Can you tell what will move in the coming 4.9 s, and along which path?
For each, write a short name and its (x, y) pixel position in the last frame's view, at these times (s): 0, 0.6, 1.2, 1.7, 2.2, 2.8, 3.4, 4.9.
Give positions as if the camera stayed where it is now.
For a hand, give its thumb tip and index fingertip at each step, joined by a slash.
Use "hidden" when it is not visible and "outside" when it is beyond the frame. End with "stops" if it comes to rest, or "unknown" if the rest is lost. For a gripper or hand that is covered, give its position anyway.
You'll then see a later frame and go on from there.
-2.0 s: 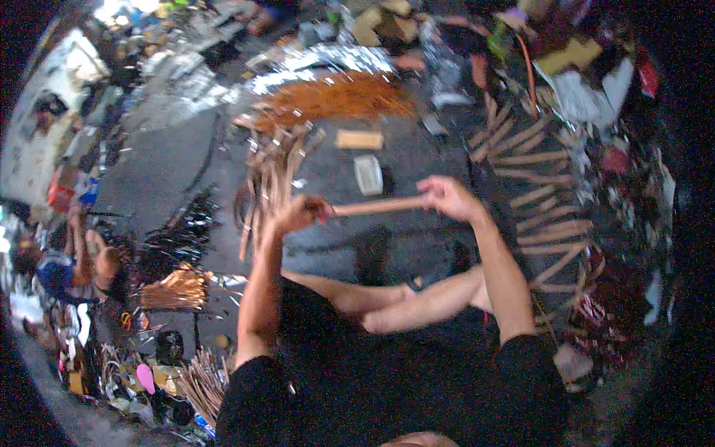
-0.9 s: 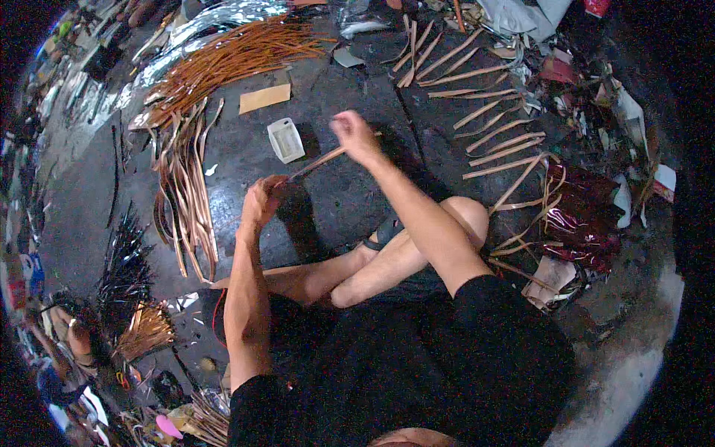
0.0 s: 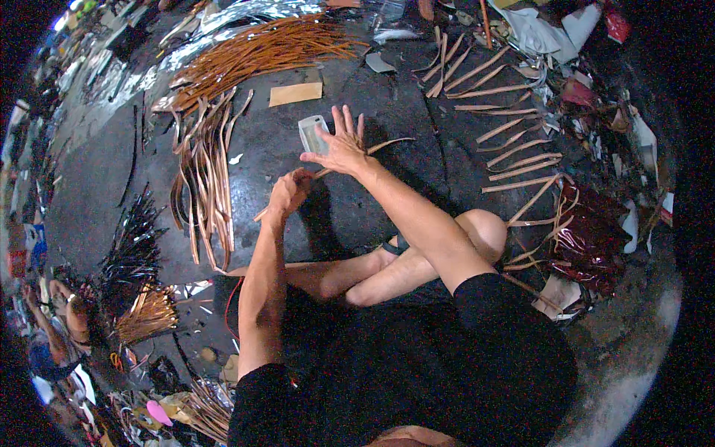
tan strip: (324, 171) (338, 164) (320, 174) (329, 172) (328, 184) (326, 190) stops
left hand: (306, 181)/(309, 175) (307, 181)/(311, 174) (262, 194)/(262, 191) (285, 192)/(280, 187) (283, 198)/(281, 195) (290, 197)/(286, 193) (293, 198)/(289, 195) (293, 199)/(289, 198)
right hand: (306, 160)/(319, 128) (375, 166)/(380, 148) (261, 230)/(251, 219) (351, 219)/(347, 194) (334, 229)/(327, 207) (332, 231)/(325, 211) (332, 232)/(326, 211) (321, 243)/(321, 232)

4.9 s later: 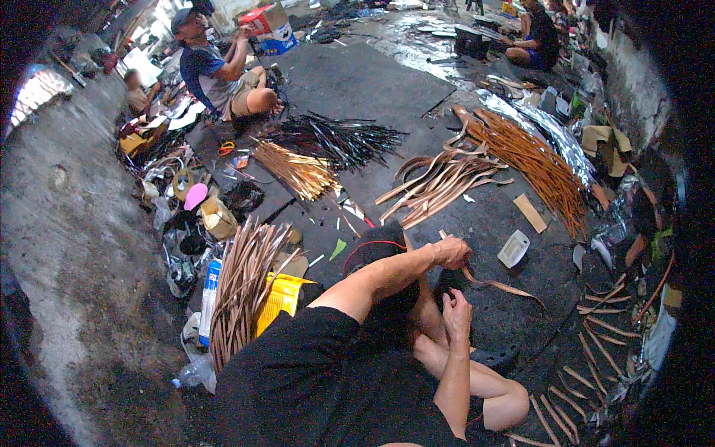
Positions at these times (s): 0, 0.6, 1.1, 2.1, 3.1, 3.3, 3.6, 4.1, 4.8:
tan strip: (480, 283) (480, 282) (480, 281) (563, 309) (581, 309) (603, 336) (605, 383) hidden hidden
left hand: (460, 259)/(459, 256) (460, 261)/(460, 256) (463, 258)/(459, 255) (568, 307)/(575, 308) (591, 312)/(593, 312) (610, 333)/(612, 331) (612, 384)/(611, 384) unknown
right hand: (446, 295)/(452, 291) (446, 296)/(451, 291) (445, 297)/(450, 291) (447, 296)/(450, 302) (438, 286)/(443, 281) (429, 280)/(433, 281) (422, 272)/(425, 274) (449, 276)/(452, 275) (411, 288)/(417, 285)

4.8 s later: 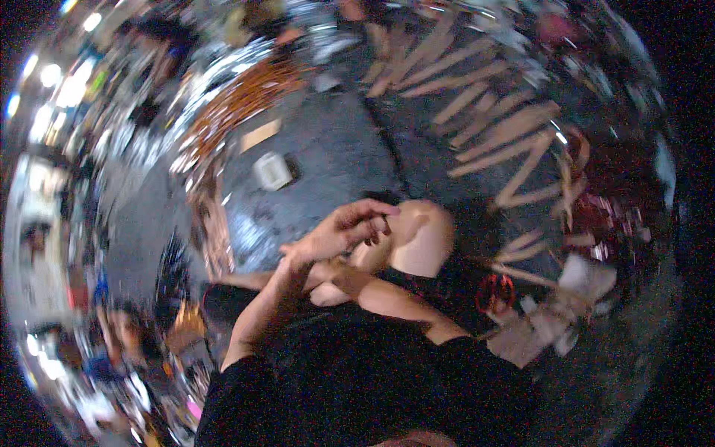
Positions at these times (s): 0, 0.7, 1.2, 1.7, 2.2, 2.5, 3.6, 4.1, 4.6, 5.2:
tan strip: hidden hidden hidden hidden (153, 203) (243, 224) (284, 196) (296, 193) (287, 203) (290, 189)
left hand: (380, 230)/(394, 216) (230, 214)/(223, 215) (228, 220)/(227, 223) (217, 219)/(214, 223) (162, 215)/(159, 204) (213, 231)/(213, 219) (274, 210)/(278, 202) (273, 211)/(277, 212) (281, 219)/(284, 218) (284, 201)/(288, 196)
right hand: (291, 276)/(294, 268) (291, 262)/(290, 252) (297, 262)/(296, 253) (297, 259)/(296, 249) (236, 243)/(237, 230) (241, 222)/(236, 219) (274, 185)/(287, 178) (335, 154)/(331, 140) (282, 199)/(284, 182) (281, 170)/(275, 160)

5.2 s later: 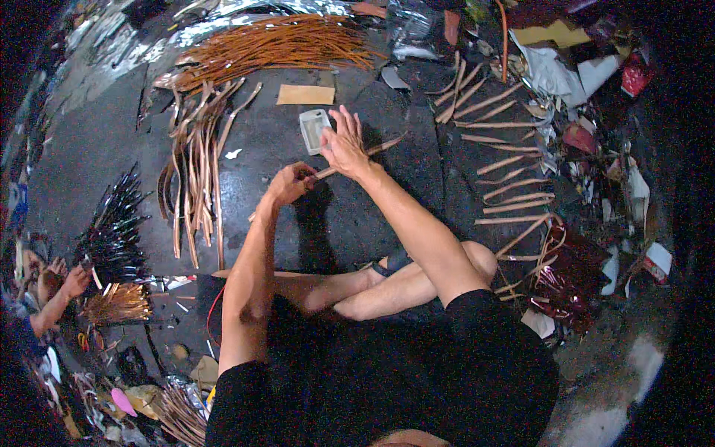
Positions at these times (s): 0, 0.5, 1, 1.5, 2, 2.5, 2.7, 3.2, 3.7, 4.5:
tan strip: (326, 172) (332, 169) (318, 176) (317, 164) (536, 194) (536, 372) (504, 375) hidden hidden hidden
tan strip: hidden hidden hidden hidden hidden hidden hidden hidden (196, 165) (256, 176)
left hand: (311, 181)/(314, 177) (301, 183)/(303, 182) (244, 196)/(240, 195) (268, 194)/(262, 191) (535, 194)/(530, 184) (523, 360)/(525, 356) (479, 350)/(486, 345) (306, 194)/(307, 196) (208, 170)/(198, 172) (225, 185)/(224, 183)
right hand: (327, 147)/(326, 133) (348, 181)/(346, 158) (253, 222)/(242, 199) (336, 231)/(342, 203) (295, 212)/(295, 199) (332, 230)/(333, 211) (341, 234)/(343, 215) (309, 237)/(309, 216) (327, 233)/(330, 207) (283, 177)/(285, 142)

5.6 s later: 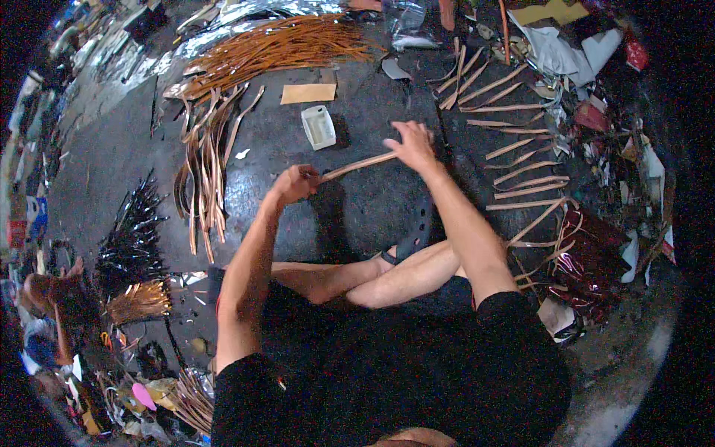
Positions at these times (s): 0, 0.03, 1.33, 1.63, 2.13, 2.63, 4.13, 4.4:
tan strip: (357, 165) (358, 165) (346, 159) (339, 151) (332, 157) (328, 162) (570, 383) (520, 374)
left hand: (316, 181)/(313, 183) (319, 180)/(316, 183) (305, 181)/(306, 177) (301, 178)/(302, 177) (306, 174)/(307, 171) (277, 179)/(278, 178) (536, 365)/(539, 363) (484, 351)/(487, 340)
right hand: (381, 145)/(387, 128) (372, 144)/(379, 126) (374, 171)/(372, 148) (326, 169)/(333, 152) (340, 140)/(343, 127) (318, 189)/(312, 168) (345, 243)/(351, 211) (348, 250)/(355, 218)

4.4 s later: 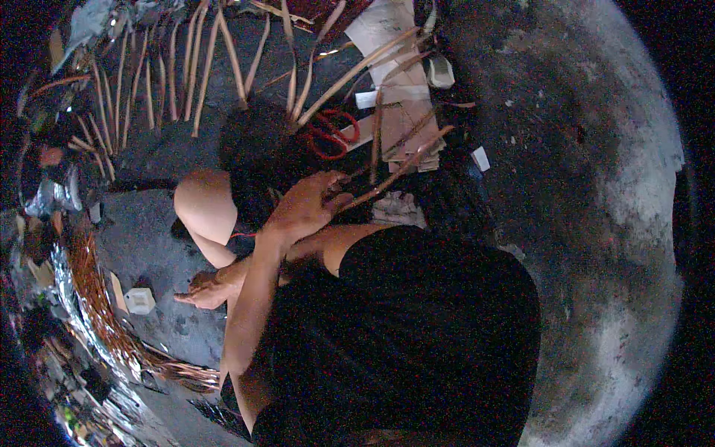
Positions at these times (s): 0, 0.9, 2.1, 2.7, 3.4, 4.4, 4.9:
tan strip: (393, 175) (324, 216) stops
pair of tan strips: (245, 58) (245, 58) (245, 58) (245, 58) (245, 58) (251, 40) (237, 34)
left hand: (348, 199)/(344, 179) (193, 347)/(189, 337) (192, 336)/(189, 328) (188, 341)/(183, 333) (187, 342)/(183, 334) (186, 324)/(182, 317) (184, 322)/(181, 315)
right hand: (218, 306)/(193, 294) (188, 292)/(172, 270) (189, 297)/(174, 270) (214, 294)/(211, 291) (217, 96)/(209, 82) (251, 88)/(247, 88) (219, 64)/(217, 61)

